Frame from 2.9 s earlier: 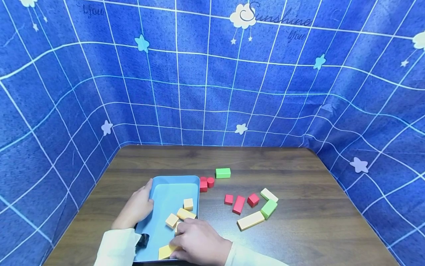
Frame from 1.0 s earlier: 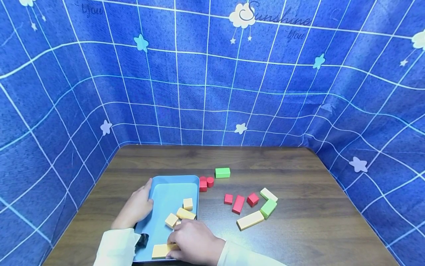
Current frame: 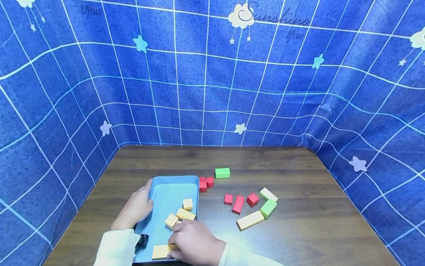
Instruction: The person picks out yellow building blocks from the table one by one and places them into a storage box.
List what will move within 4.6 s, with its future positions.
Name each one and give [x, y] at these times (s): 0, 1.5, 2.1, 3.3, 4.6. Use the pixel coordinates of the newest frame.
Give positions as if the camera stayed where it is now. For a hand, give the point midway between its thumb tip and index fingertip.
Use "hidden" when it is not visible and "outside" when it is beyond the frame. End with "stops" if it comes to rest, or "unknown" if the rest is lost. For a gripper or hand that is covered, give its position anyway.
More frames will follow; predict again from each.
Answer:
right hand: [165, 254] [177, 235] [182, 230] [200, 226] [219, 223]

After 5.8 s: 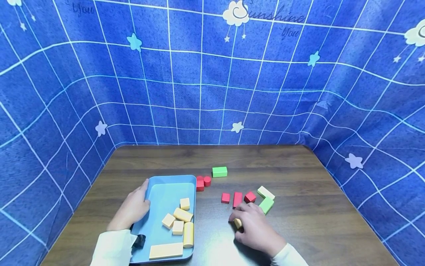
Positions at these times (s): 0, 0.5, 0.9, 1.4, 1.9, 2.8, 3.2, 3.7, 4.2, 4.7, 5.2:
long flat yellow block: [238, 222] [240, 221] [243, 220] [243, 218] [240, 215] [234, 215] [229, 217] [221, 221] [208, 223] [200, 221] [190, 226]
right hand: [229, 227] [235, 223] [238, 222] [236, 222] [235, 218] [227, 215] [223, 217] [216, 221] [204, 222] [196, 220] [186, 225]

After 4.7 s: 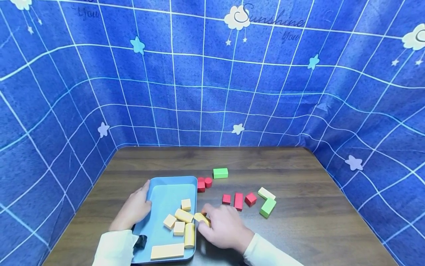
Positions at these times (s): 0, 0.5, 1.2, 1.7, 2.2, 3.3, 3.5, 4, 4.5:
long flat yellow block: [203, 220] [193, 224] [184, 230] [178, 235] [175, 239] [169, 238] stops
right hand: [197, 220] [188, 225] [182, 235] [174, 239] stops

